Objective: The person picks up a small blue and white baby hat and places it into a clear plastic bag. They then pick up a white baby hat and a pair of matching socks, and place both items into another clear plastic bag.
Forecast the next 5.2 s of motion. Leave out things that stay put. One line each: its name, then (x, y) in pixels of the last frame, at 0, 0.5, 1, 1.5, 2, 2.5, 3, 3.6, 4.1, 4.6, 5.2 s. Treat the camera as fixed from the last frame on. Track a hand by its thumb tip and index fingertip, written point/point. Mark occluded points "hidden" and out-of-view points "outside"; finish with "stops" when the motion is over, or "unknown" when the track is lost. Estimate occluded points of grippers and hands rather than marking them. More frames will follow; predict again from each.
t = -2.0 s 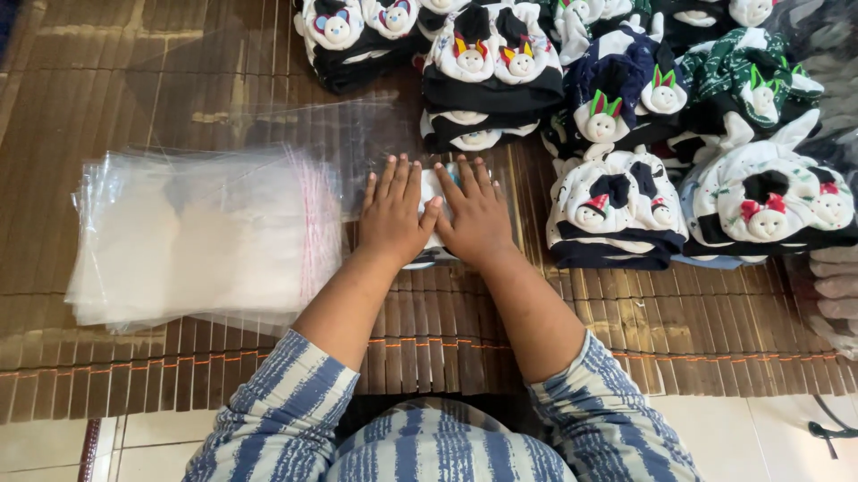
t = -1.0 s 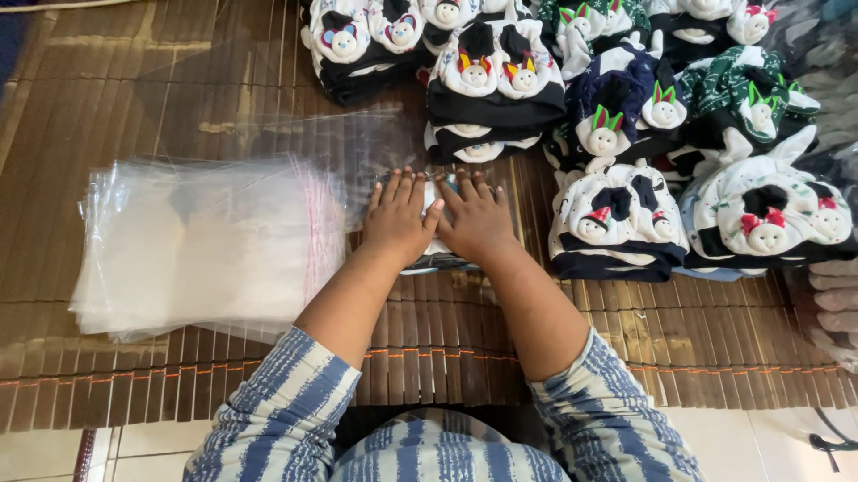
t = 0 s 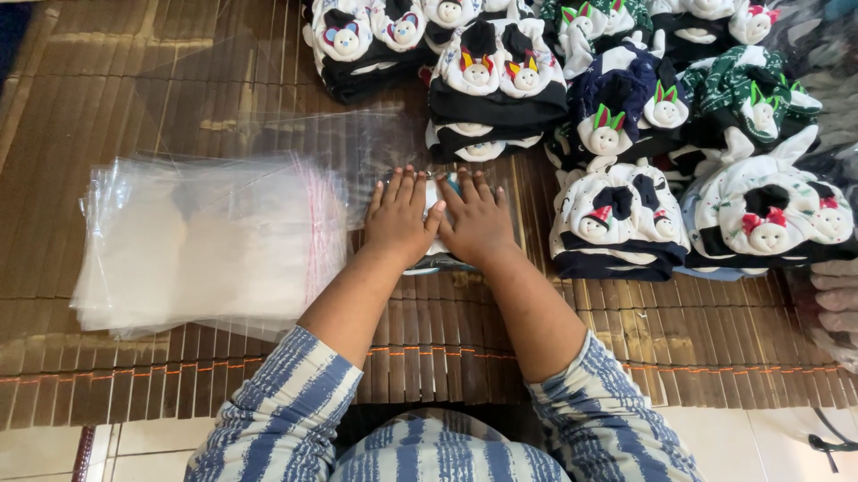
blue and white baby hat in clear bag: (434, 218) (434, 218) (435, 227) (439, 230) (452, 233) (449, 238) (405, 227) (223, 122) (219, 112) (233, 107) (227, 100)
stack of clear plastic bags: (210, 246) (210, 246) (210, 246) (210, 246) (214, 245) (212, 245) (192, 276) (199, 274) (193, 265) stops
left hand: (442, 205)/(421, 176) (402, 198)/(394, 160) (411, 230)/(386, 193) (397, 249)/(377, 241) (344, 230)/(332, 197) (296, 221)/(299, 188) (288, 299)/(281, 253) (292, 296)/(280, 253) (282, 288)/(277, 250) (289, 289)/(282, 247) (299, 288)/(277, 242)
right hand: (440, 212)/(441, 179) (463, 213)/(474, 172) (456, 232)/(476, 192) (466, 246)/(487, 236) (500, 236)/(507, 232) (498, 241)/(503, 237) (462, 216)/(463, 200) (277, 118)/(285, 113) (259, 107)/(287, 77) (235, 165)/(230, 127) (363, 179)/(367, 133)

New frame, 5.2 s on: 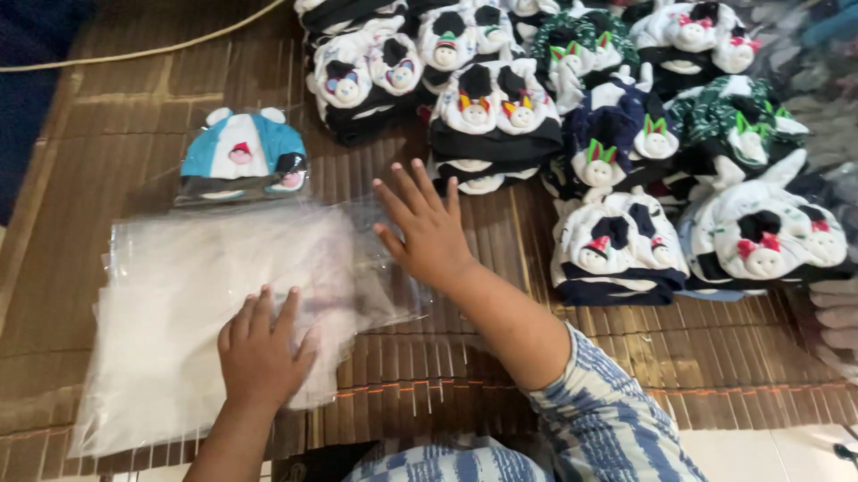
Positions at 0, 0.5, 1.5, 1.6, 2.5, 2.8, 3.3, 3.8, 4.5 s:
white baby hat with ears and black brim: (371, 88) (371, 88) (371, 88) (371, 88) (367, 78) (357, 104) (357, 117) (371, 203) (448, 277)
white baby sock with mouse face: (342, 80) (342, 80) (342, 80) (342, 80) (343, 79) (345, 111) (344, 123) (350, 200) (427, 288)
white baby sock with mouse face: (397, 66) (397, 66) (397, 66) (397, 66) (398, 61) (397, 92) (395, 98) (405, 187) (478, 291)
left hand: (314, 336)/(290, 291) (263, 328)/(277, 305) (332, 68)/(311, 86) (346, 53)/(316, 66) (343, 75)/(319, 78) (343, 105)/(315, 110) (342, 118)/(313, 121) (356, 192)/(325, 173) (424, 285)/(404, 253)
right hand: (376, 227)/(379, 182) (543, 268)/(555, 235) (470, 173)/(468, 114) (467, 172)/(465, 111) (423, 153)/(430, 105) (383, 147)/(382, 139) (392, 149)/(400, 129) (402, 210)/(414, 220) (473, 327)/(475, 326)

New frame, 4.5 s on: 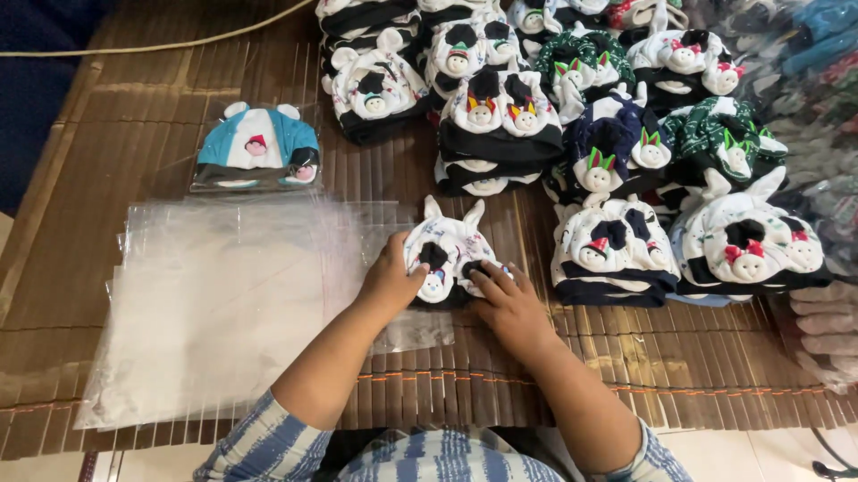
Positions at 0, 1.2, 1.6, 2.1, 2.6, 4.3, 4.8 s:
white baby hat with ears and black brim: (450, 257) (443, 269) (443, 269) (443, 269) (447, 268) (460, 259) (472, 256)
white baby sock with mouse face: (430, 265) (360, 242) (365, 264) (365, 261) (361, 268) (370, 253) (412, 241)
white baby sock with mouse face: (479, 272) (519, 260) (509, 268) (511, 270) (538, 281) (483, 305) (483, 305)
left hand: (426, 265)/(408, 234) (351, 256)/(348, 225) (375, 304)/(384, 267) (391, 308)/(377, 265) (443, 291)/(455, 278) (389, 288)/(376, 260) (442, 300)/(440, 288)
right hand: (472, 305)/(475, 304) (532, 264)/(526, 246) (505, 296)/(503, 261) (512, 310)/(507, 269) (547, 290)/(544, 270) (351, 290)/(346, 261) (420, 252)/(415, 219)

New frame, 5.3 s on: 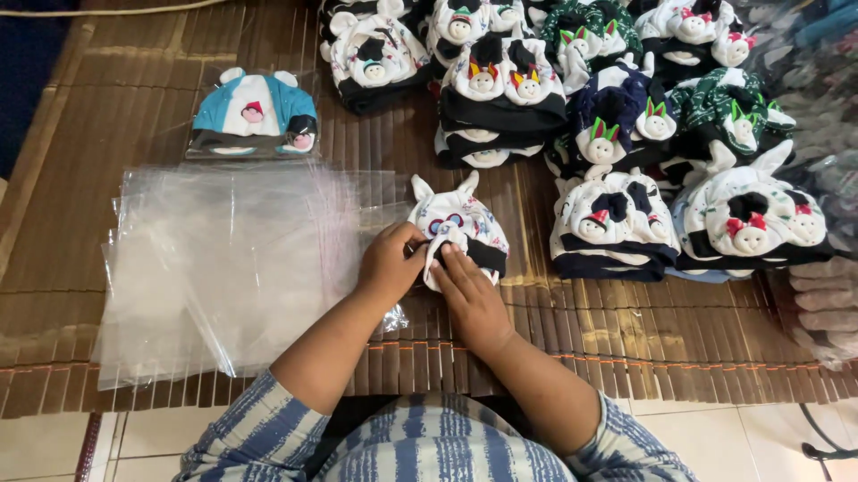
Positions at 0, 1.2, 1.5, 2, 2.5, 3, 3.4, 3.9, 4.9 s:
white baby sock with mouse face: (445, 254) (430, 271) (432, 270) (435, 269) (430, 268) (429, 279) stops
left hand: (427, 250)/(422, 243) (407, 261)/(413, 251) (414, 263)/(420, 260) (420, 263)/(410, 257) (418, 257)/(416, 257) (417, 262)/(418, 261) (418, 265)/(418, 259) (420, 258)/(429, 258) (418, 260)/(428, 243)
right hand: (447, 283)/(428, 260) (433, 284)/(426, 265) (431, 287)/(423, 274) (482, 269)/(480, 255) (437, 272)/(432, 265) (436, 286)/(432, 282) (474, 270)/(470, 257) (490, 266)/(482, 253) (477, 265)/(473, 247)

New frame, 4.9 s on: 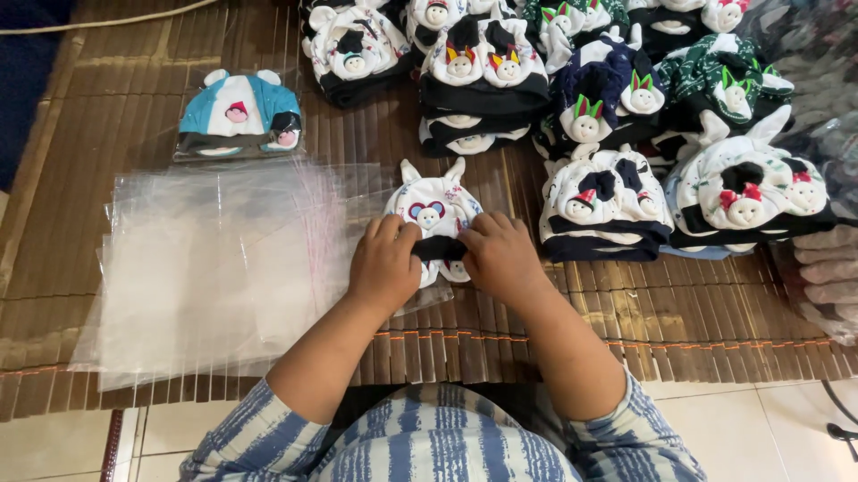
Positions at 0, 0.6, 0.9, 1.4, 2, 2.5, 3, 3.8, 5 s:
white baby hat with ears and black brim: (434, 218) (434, 219) (434, 220) (436, 222) (432, 214) (422, 206) (480, 210) (496, 219) (457, 274)
clear plastic bag: (367, 236) (367, 236) (367, 236) (367, 236) (367, 236) (367, 236) (372, 234) (362, 195) (350, 190)
left hand: (410, 254)/(419, 237) (425, 231)/(425, 191) (425, 231)/(422, 194) (411, 231)/(380, 231) (433, 230)/(415, 201) (410, 233)/(398, 209) (415, 290)/(411, 247) (399, 253)/(398, 252) (398, 248)/(395, 214)
right hand: (470, 255)/(464, 237) (431, 228)/(433, 193) (436, 226)/(438, 198) (455, 239)/(491, 234) (441, 232)/(459, 209) (431, 245)/(433, 206) (496, 230)/(502, 197) (510, 238)/(514, 205) (492, 287)/(476, 265)

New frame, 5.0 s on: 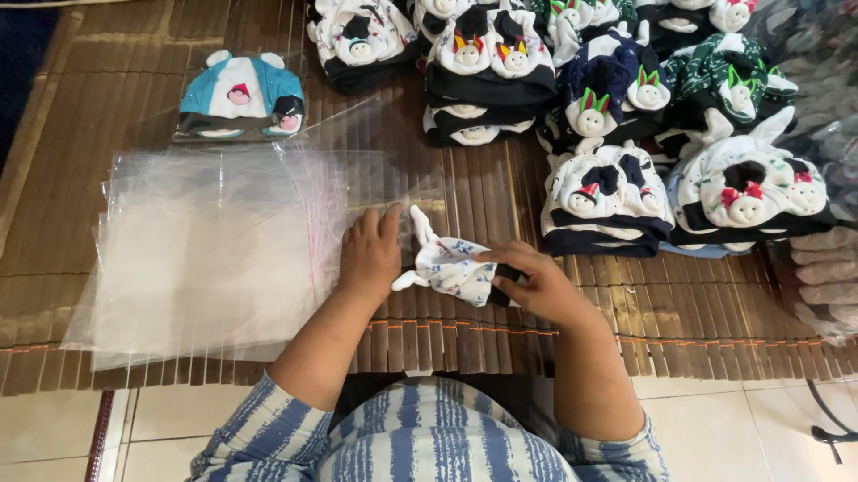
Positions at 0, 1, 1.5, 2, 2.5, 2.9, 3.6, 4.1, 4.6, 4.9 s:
white baby hat with ears and black brim: (459, 269) (457, 229) (445, 217) (441, 220) (416, 222) (418, 224) (398, 215) (396, 226) (401, 220) (411, 205)
white baby sock with mouse face: hidden hidden hidden hidden hidden hidden hidden (400, 272) (400, 266) (401, 242)
clear plastic bag: (351, 181) (375, 184) (398, 184) (400, 190) (391, 202) (375, 211) (365, 206) (366, 210) (381, 204) (398, 197)
left hand: (398, 242)/(397, 206) (409, 233)/(409, 224) (451, 252)/(452, 240) (454, 273)/(455, 257) (438, 276)/(440, 259) (422, 267)/(430, 234) (422, 277)/(438, 248) (372, 292)/(369, 254) (364, 270)/(323, 245) (361, 233)/(331, 216)
right hand: (494, 283)/(478, 260) (471, 256)/(480, 228) (451, 259)/(466, 239) (452, 259)/(475, 257) (425, 270)/(439, 247) (435, 286)/(427, 251) (413, 265)/(406, 221) (475, 212)/(473, 223) (456, 216)/(461, 214) (479, 198)/(487, 191)

